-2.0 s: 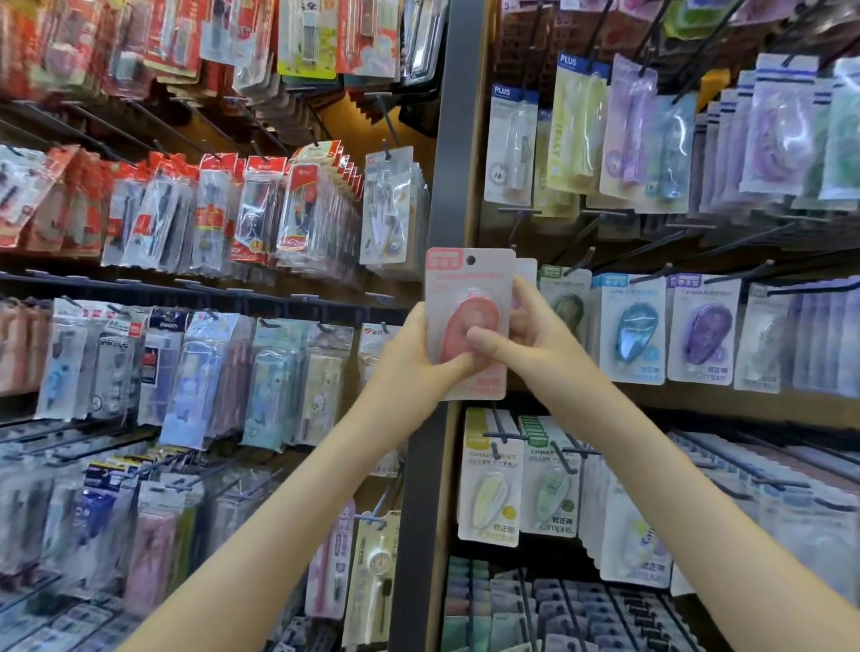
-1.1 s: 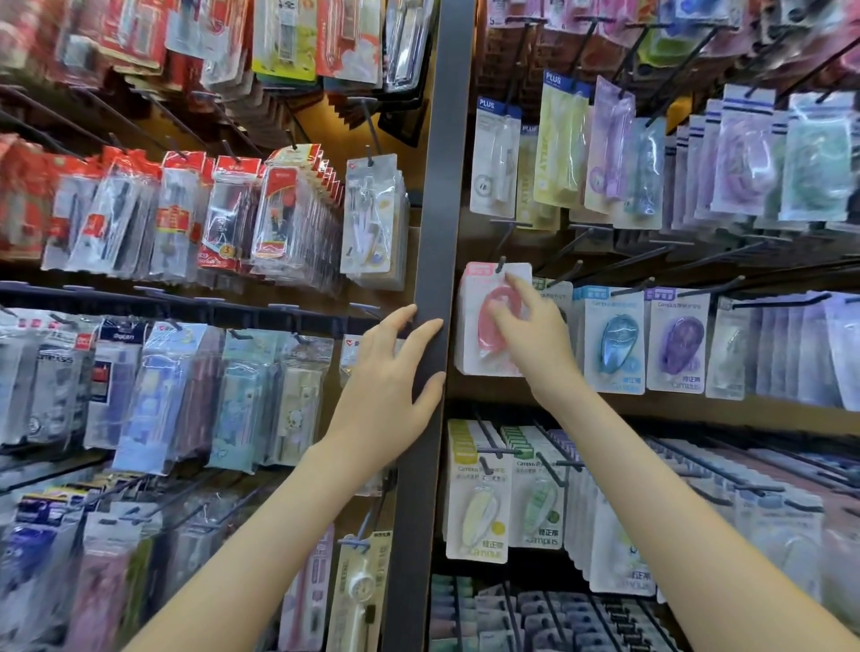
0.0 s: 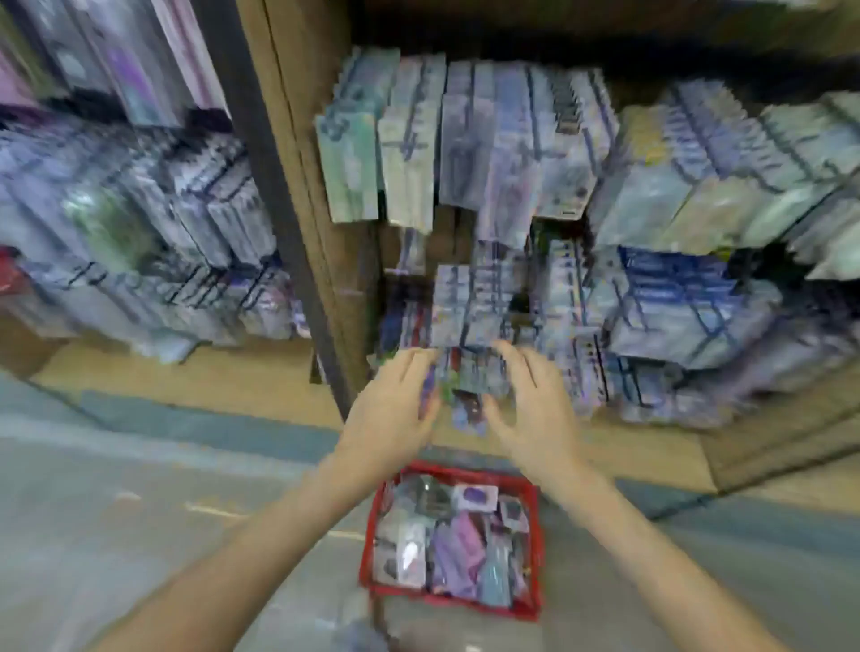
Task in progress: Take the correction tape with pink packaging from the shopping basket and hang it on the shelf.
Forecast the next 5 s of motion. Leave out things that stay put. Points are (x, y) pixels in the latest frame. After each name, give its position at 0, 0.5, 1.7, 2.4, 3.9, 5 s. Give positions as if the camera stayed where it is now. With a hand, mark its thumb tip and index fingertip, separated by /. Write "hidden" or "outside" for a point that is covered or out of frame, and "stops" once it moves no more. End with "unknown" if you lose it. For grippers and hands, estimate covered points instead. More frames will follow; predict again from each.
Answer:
pink correction tape on white card: (411, 553) (411, 553) (661, 444) hidden hidden hidden
correction tape in bright pink box: (468, 539) (468, 539) (685, 451) hidden hidden outside
left hand: (440, 387)/(438, 362) (426, 570)/(418, 538) (658, 445)/(642, 357) unknown
right hand: (483, 390)/(495, 338) (472, 584)/(484, 549) (625, 472)/(676, 368) unknown

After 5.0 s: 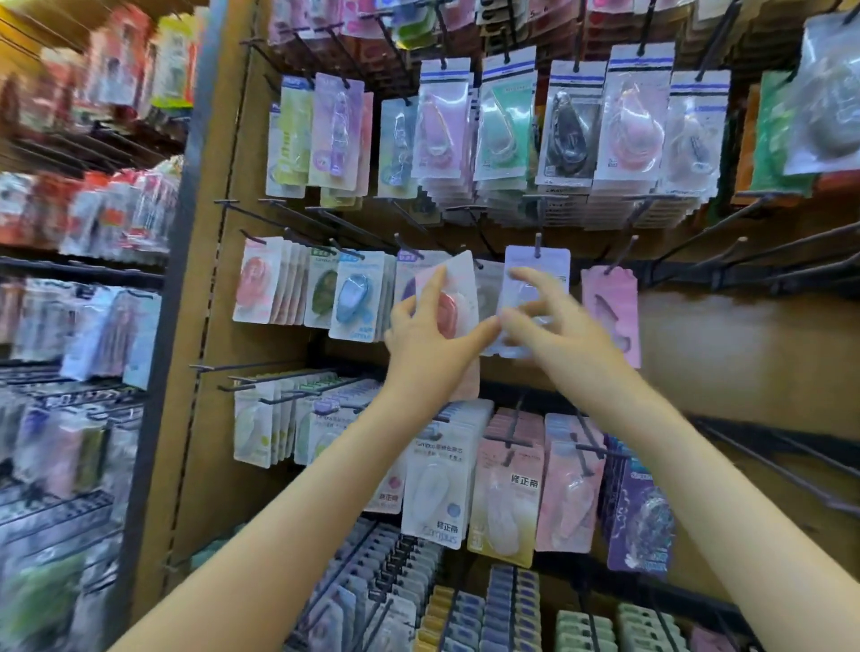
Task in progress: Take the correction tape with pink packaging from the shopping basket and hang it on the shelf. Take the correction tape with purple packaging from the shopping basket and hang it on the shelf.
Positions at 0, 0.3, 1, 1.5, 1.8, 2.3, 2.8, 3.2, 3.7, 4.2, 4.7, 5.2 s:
pink correction tape on white card: (449, 309) (297, 338) (234, 258) (237, 265) (249, 277) hidden hidden hidden hidden hidden hidden hidden
left hand: (498, 316)/(446, 258) (324, 368)/(315, 288) (182, 311)/(177, 262) (185, 310)/(187, 271) (185, 313)/(186, 276) outside/(106, 604) outside outside outside outside outside outside
right hand: (500, 304)/(502, 265) (307, 341)/(308, 285) (214, 241)/(241, 210) (213, 250)/(246, 222) (227, 290)/(260, 237) outside/(147, 592) outside outside outside outside outside outside

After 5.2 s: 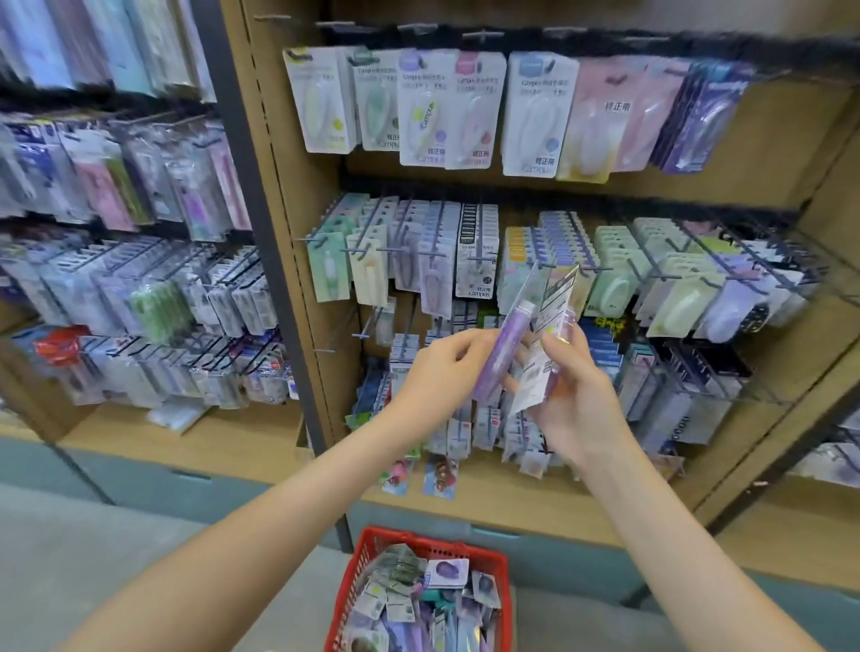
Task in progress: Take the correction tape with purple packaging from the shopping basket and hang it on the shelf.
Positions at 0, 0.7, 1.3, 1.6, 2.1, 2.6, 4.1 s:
slim correction tape on purple card: (505, 343) (706, 97) outside outside outside outside outside
slim correction tape on purple card: (547, 337) (761, 144) outside outside outside outside outside
left hand: (495, 340)/(520, 341) (728, 129)/(727, 106) outside outside outside outside outside
right hand: (526, 342)/(529, 306) (694, 183)/(763, 62) outside outside outside outside outside

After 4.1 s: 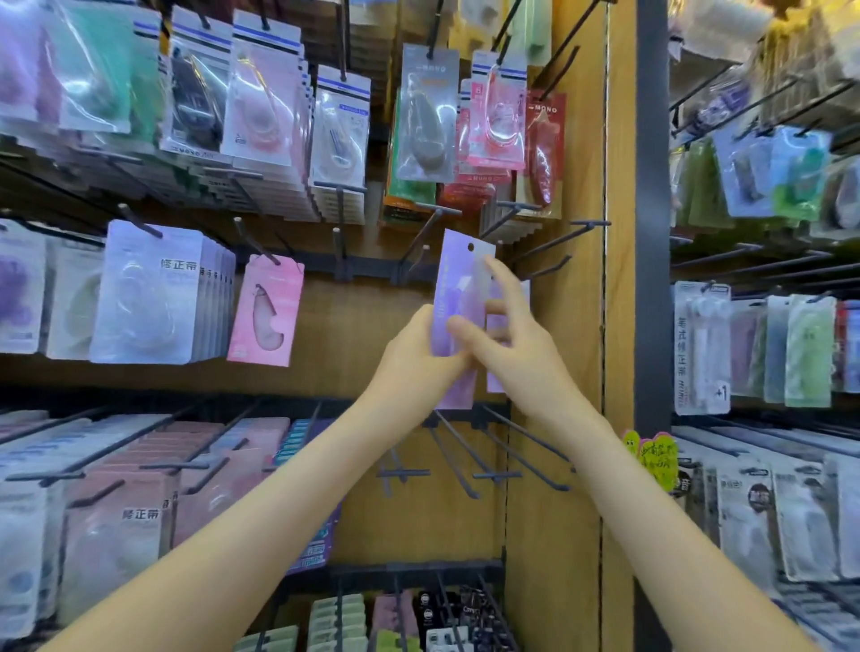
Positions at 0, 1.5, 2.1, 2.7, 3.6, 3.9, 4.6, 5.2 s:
slim correction tape on purple card: (461, 319) (526, 337) (507, 338) stops
left hand: (487, 345)/(471, 313) (296, 348)/(312, 282) (245, 411)/(266, 337) unknown
right hand: (454, 314)/(478, 254) (509, 329)/(525, 281) (392, 383)/(407, 317) unknown

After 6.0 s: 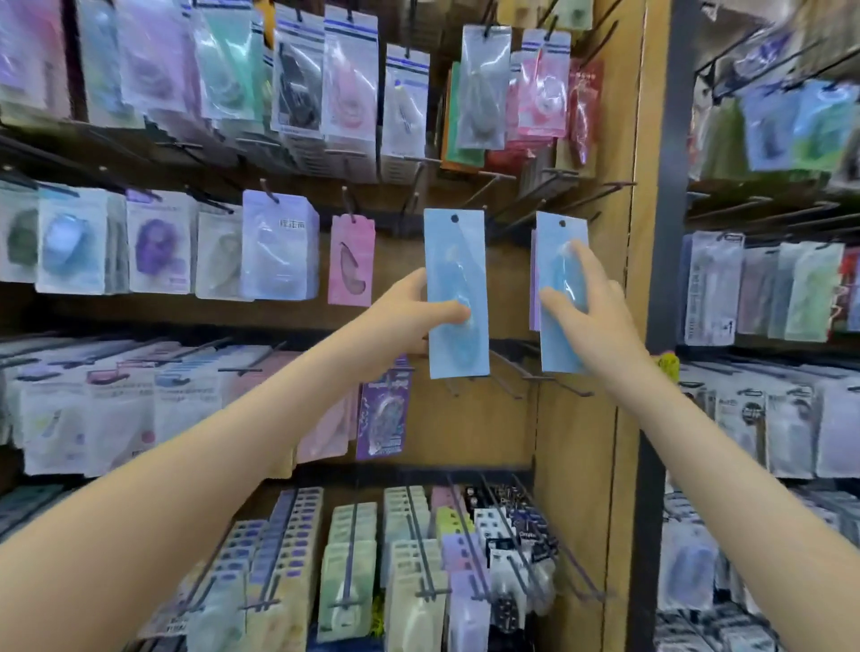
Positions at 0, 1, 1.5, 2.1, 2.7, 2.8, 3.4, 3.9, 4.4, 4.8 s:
slim correction tape on blue card: (563, 292) (527, 273) (486, 276) (486, 276) (486, 276) (486, 276) (486, 276) hidden hidden hidden
slim correction tape on blue card: (457, 293) (461, 267) (462, 270) (539, 265) (516, 275) (506, 275) (468, 290) stops
left hand: (472, 306)/(466, 279) (470, 281)/(465, 254) (478, 286)/(472, 244) (448, 270)/(444, 255) (422, 273)/(419, 257) (419, 274)/(416, 258) (357, 376)/(356, 353) outside outside outside
right hand: (545, 282)/(573, 234) (512, 271)/(529, 228) (447, 260)/(473, 199) (530, 247)/(550, 195) (499, 266)/(522, 224) (491, 270)/(515, 228) (397, 363)/(415, 305) outside outside outside

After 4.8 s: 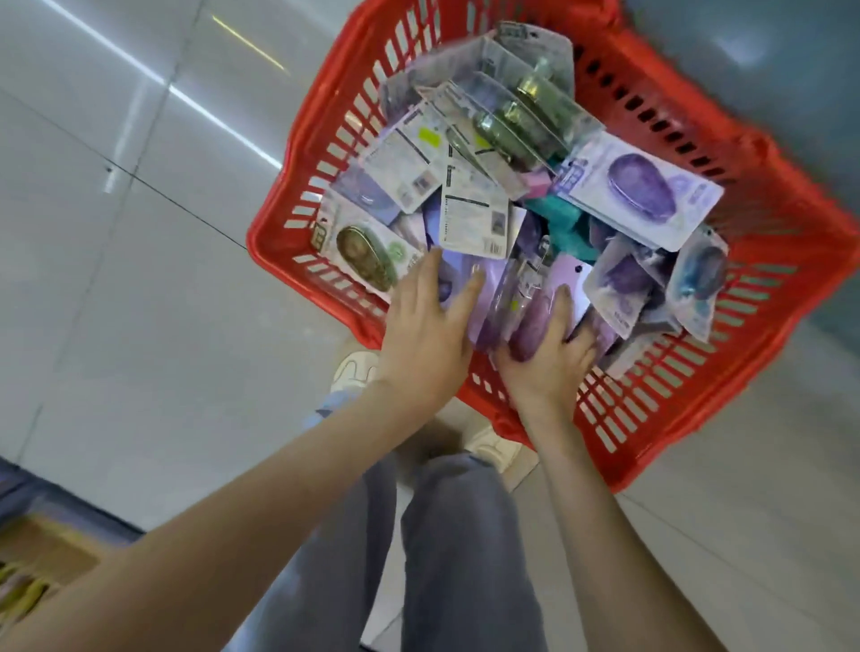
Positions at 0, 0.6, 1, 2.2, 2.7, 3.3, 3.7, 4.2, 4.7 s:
left hand: (452, 324)/(468, 280) (482, 312)/(493, 265) unknown
right hand: (493, 335)/(568, 287) (513, 330)/(549, 268) unknown

